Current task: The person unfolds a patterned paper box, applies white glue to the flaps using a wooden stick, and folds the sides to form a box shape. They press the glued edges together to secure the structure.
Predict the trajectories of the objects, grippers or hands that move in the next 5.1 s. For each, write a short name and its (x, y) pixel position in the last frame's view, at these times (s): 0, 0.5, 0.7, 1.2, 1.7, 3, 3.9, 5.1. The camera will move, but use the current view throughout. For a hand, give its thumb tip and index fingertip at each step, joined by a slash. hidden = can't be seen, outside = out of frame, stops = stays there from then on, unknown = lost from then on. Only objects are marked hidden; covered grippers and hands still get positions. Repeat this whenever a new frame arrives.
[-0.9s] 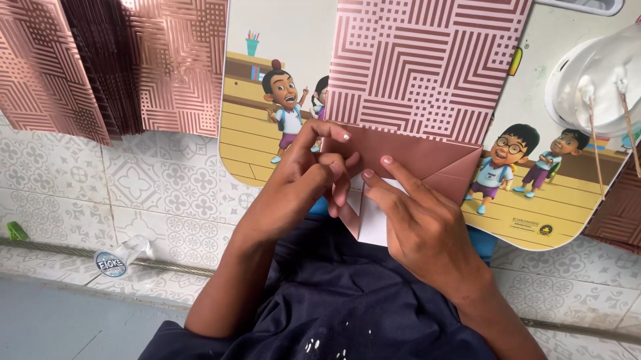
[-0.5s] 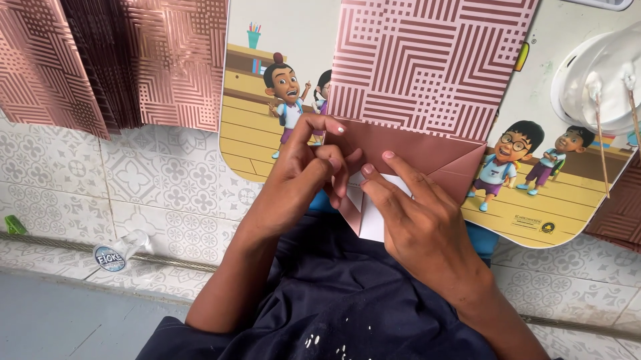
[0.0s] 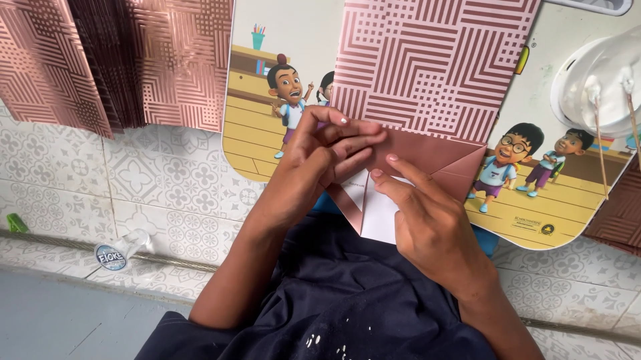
left hand: (337, 153)/(343, 123) (345, 159)/(347, 130) (346, 163)/(351, 135) (345, 147)/(353, 118) (380, 163)/(403, 136) (419, 159)/(428, 144) (420, 160)/(440, 137) (418, 155)/(436, 137)
right hand: (407, 204)/(382, 176) (407, 206)/(390, 176) (399, 207)/(381, 176) (399, 210)/(380, 183) (439, 193)/(427, 170) (494, 169)/(500, 157) (514, 160)/(534, 149) (454, 200)/(451, 190)

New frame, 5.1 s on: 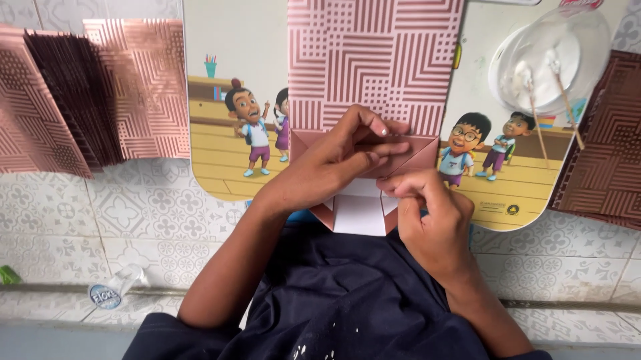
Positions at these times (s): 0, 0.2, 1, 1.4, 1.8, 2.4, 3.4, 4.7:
left hand: (370, 158)/(381, 139) (367, 164)/(382, 142) (358, 163)/(372, 140) (359, 165)/(373, 145) (362, 164)/(375, 145) (359, 163)/(374, 142) stops
right hand: (411, 195)/(404, 187) (412, 189)/(399, 183) (398, 183)/(384, 179) (411, 181)/(390, 172) (401, 176)/(398, 164) (428, 173)/(406, 158) (437, 148)/(423, 142) (376, 192)/(370, 186)

